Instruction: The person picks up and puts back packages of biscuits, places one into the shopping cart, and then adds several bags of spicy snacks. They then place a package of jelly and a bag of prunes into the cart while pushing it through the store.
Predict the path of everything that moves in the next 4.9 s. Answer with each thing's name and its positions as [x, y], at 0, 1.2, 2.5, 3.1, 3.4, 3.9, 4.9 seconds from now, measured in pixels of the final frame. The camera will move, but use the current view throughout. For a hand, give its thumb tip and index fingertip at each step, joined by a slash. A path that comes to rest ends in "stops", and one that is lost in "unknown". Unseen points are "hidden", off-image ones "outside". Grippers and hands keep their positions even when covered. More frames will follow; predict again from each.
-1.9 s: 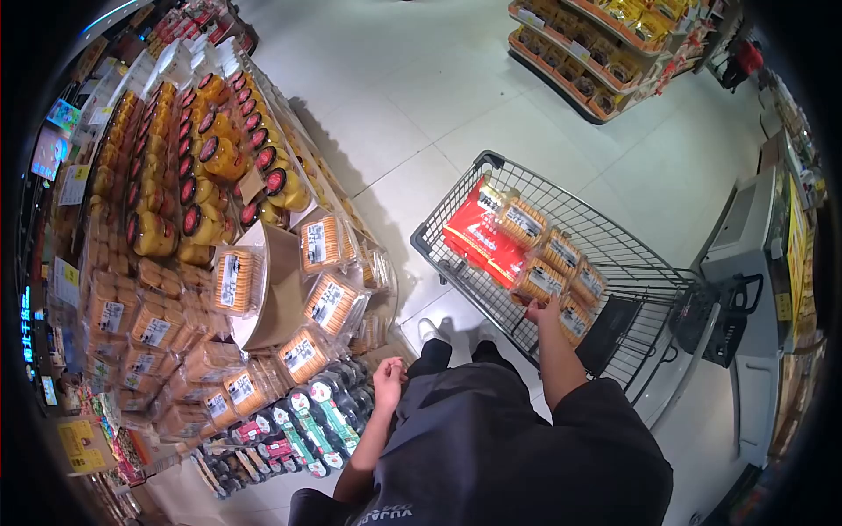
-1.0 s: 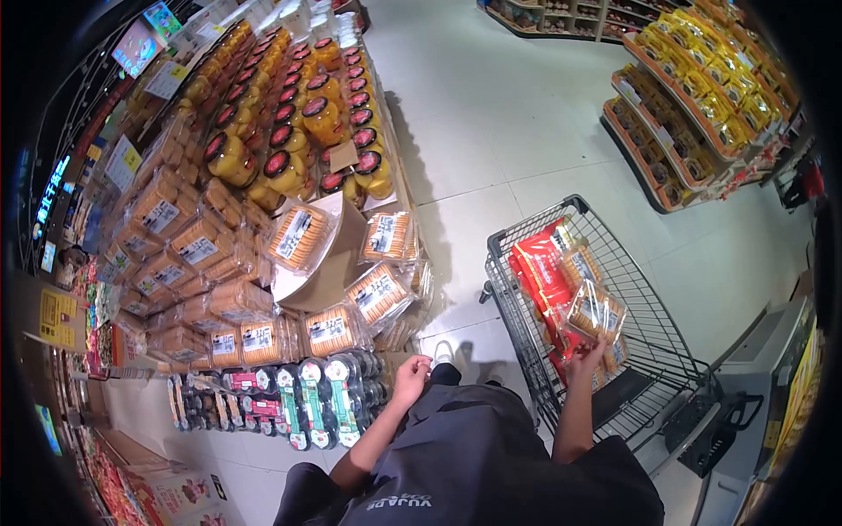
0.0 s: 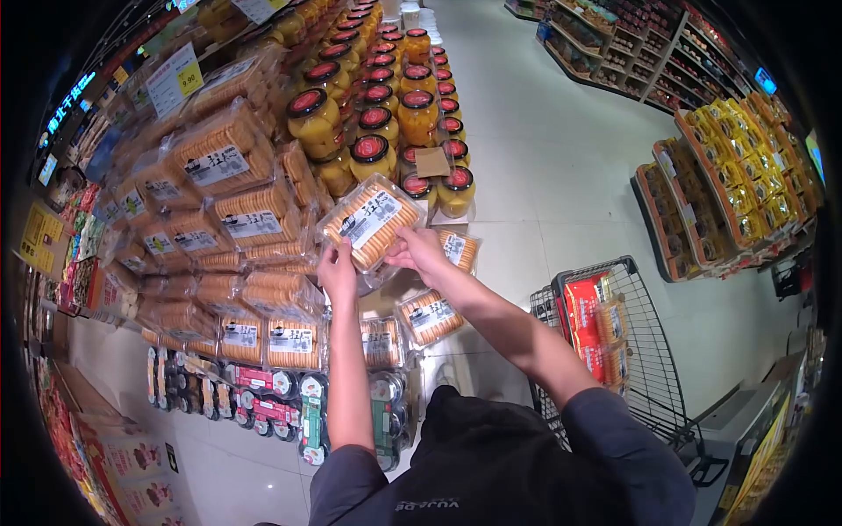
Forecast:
clear pack of sandwich biscuits: [612, 322] [612, 322] [595, 342] [561, 335] [489, 355] [405, 325] [393, 326]
wire shopping cart: [616, 355] [630, 388] [624, 385] [614, 380] [614, 380] [614, 380] [621, 397]
left hand: [345, 242]/[348, 248] [567, 385]/[573, 369] [558, 401]/[553, 397] [554, 334]/[543, 318] [494, 345]/[490, 316] [394, 338]/[365, 320] [560, 382]/[564, 367]
right hand: [398, 226]/[393, 237] [564, 379]/[567, 377] [597, 353]/[591, 360] [583, 381]/[577, 386] [522, 336]/[521, 318] [434, 320]/[429, 324] [604, 400]/[600, 405]

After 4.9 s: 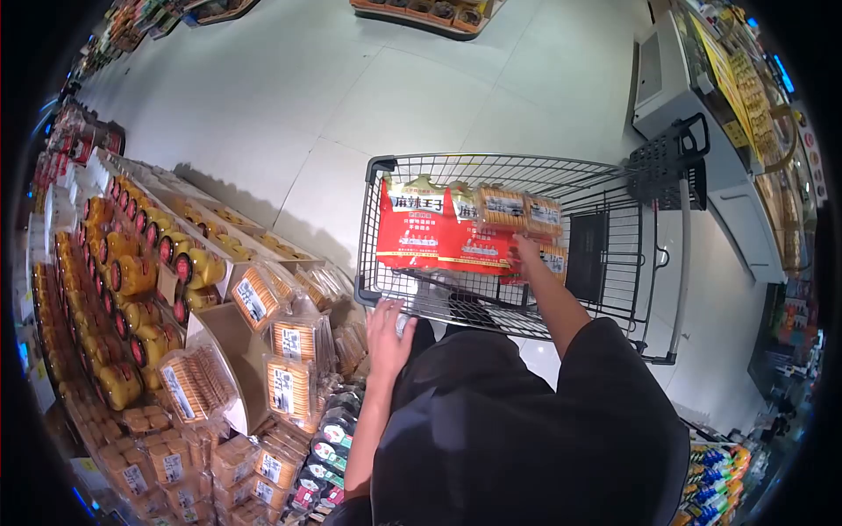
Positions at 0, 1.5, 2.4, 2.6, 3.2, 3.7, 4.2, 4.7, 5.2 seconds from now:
clear pack of sandwich biscuits: [501, 209] [405, 289] [254, 306] [262, 318] [259, 329] stops
clear pack of sandwich biscuits: [551, 264] [551, 264] hidden hidden hidden hidden [542, 251] [542, 245] [536, 232]
wire shopping cart: [507, 247] [495, 218] stops
left hand: [412, 321]/[402, 303] [379, 321]/[372, 297] [305, 373]/[278, 360] [302, 375]/[257, 369] [303, 368]/[259, 364] [305, 360]/[263, 355] [341, 332]/[336, 331] [523, 352]/[563, 339] outside
right hand: [513, 234]/[516, 237] [397, 278]/[377, 260] [246, 298]/[243, 281] [251, 309]/[249, 296] [256, 312]/[259, 297] [500, 186]/[496, 192] [543, 254]/[529, 260] [543, 248]/[533, 255] [551, 239]/[539, 242]

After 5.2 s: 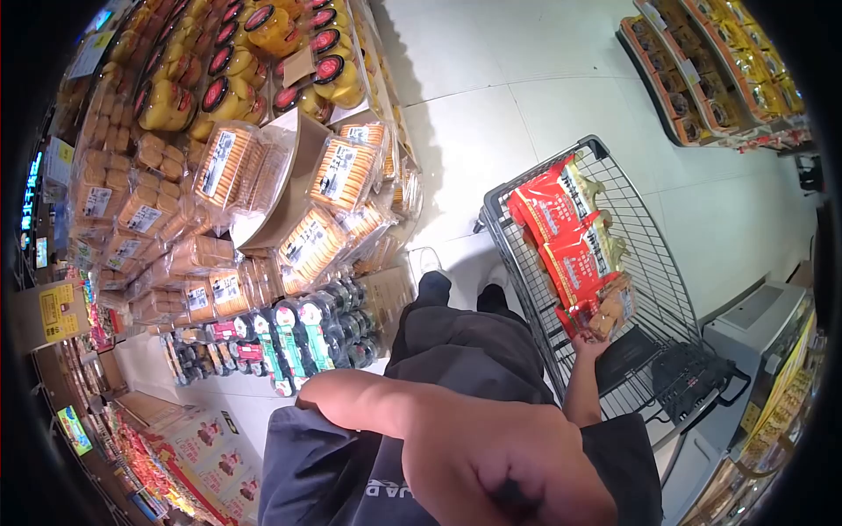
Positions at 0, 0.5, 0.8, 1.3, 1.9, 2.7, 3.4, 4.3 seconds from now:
clear pack of sandwich biscuits: [605, 317] [615, 256] [427, 188] [310, 208] [310, 206] stops
clear pack of sandwich biscuits: [620, 291] [620, 291] [620, 291] [620, 291] [620, 291] [619, 300] [633, 288] [235, 301]
left hand: outside [278, 371]/[314, 360] [342, 242]/[347, 232] [304, 240]/[287, 235] [308, 248]/[292, 249] [417, 333]/[417, 333] [532, 302]/[525, 278] [198, 322]/[211, 292]
right hand: [609, 333]/[599, 326] [616, 282]/[601, 281] [433, 216]/[437, 212] [302, 235]/[315, 238] [602, 284]/[595, 291] [622, 305]/[609, 300] [630, 307]/[625, 296] unknown

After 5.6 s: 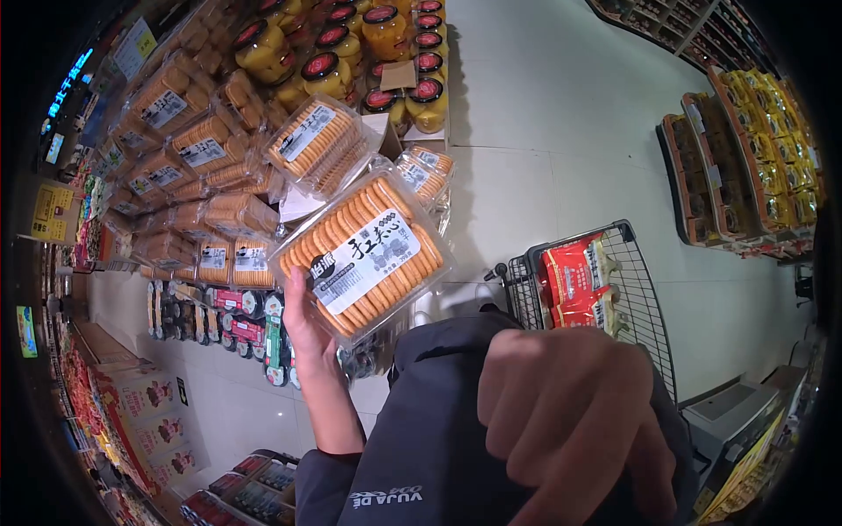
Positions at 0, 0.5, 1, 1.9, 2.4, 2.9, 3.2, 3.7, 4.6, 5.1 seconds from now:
clear pack of sandwich biscuits: [360, 254] [365, 266] [366, 269] [472, 225] [513, 209] [482, 193] [444, 197] [366, 230] [149, 242] [171, 233]
wire shopping cart: [592, 302] [592, 302] [592, 302] [592, 302] [592, 302] [592, 302] [592, 302] [592, 302] [595, 279] [576, 275]
right hand: [657, 516]/[566, 512] outside [458, 251]/[450, 200] unknown

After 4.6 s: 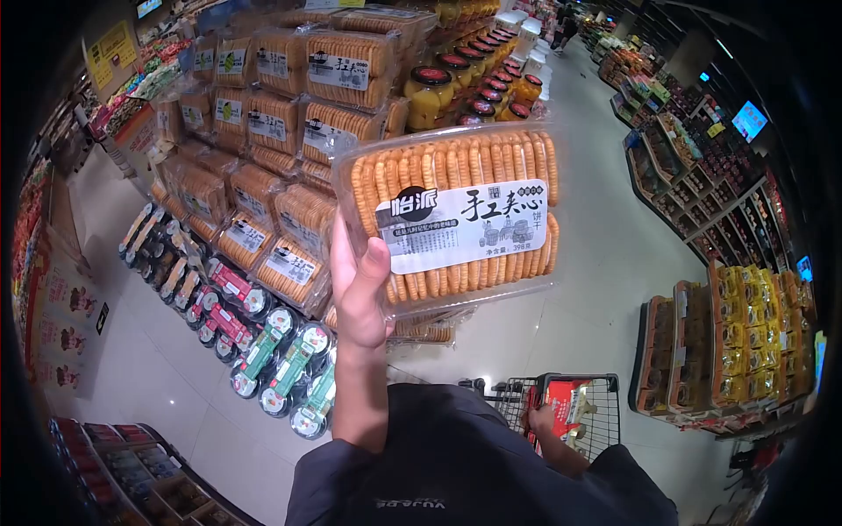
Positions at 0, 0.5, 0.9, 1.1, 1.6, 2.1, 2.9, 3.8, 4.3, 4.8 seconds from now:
clear pack of sandwich biscuits: [454, 217] [458, 228] [421, 237] [413, 240] [427, 247] [451, 244] [536, 241] [531, 270] [549, 284] [548, 303]
wire shopping cart: [568, 414] [554, 407] [546, 398] [545, 399] [548, 401] [555, 405] [558, 410] [582, 413] [569, 400] [565, 401]
left hand: [374, 238]/[372, 189] [384, 253]/[378, 204] [350, 264]/[351, 226] [339, 268]/[350, 237] [362, 270]/[362, 240] [375, 263]/[390, 235] [482, 237]/[498, 224] [531, 274]/[532, 272] [567, 280]/[593, 270] [564, 296]/[595, 281]
right hand: [531, 407]/[537, 410] [506, 390]/[514, 399] [500, 381]/[497, 384] [503, 372]/[499, 381] [505, 368]/[501, 379] [512, 373]/[509, 381] [508, 381]/[512, 382] [534, 348]/[531, 358] [519, 349]/[517, 359] [521, 353]/[519, 362]

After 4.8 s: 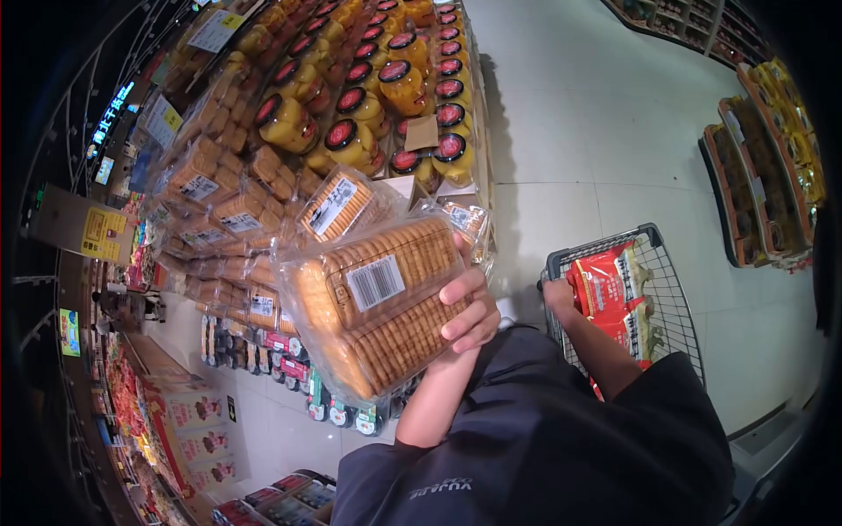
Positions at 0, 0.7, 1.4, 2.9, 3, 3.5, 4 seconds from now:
clear pack of sandwich biscuits: [384, 302] [481, 322] [458, 284] outside [443, 40] [377, 82] [354, 76]
left hand: [432, 268]/[456, 232] [390, 302]/[459, 302] [391, 309]/[412, 269] [551, 393]/[568, 395] [558, 392]/[574, 394] [579, 395]/[594, 391] [588, 392]/[602, 384]
right hand: [546, 280]/[553, 288] [502, 346]/[478, 279] [522, 335]/[488, 283] [704, 217]/[553, 12] [652, 214]/[530, 43] [549, 173]/[461, 70] [510, 140]/[434, 62]

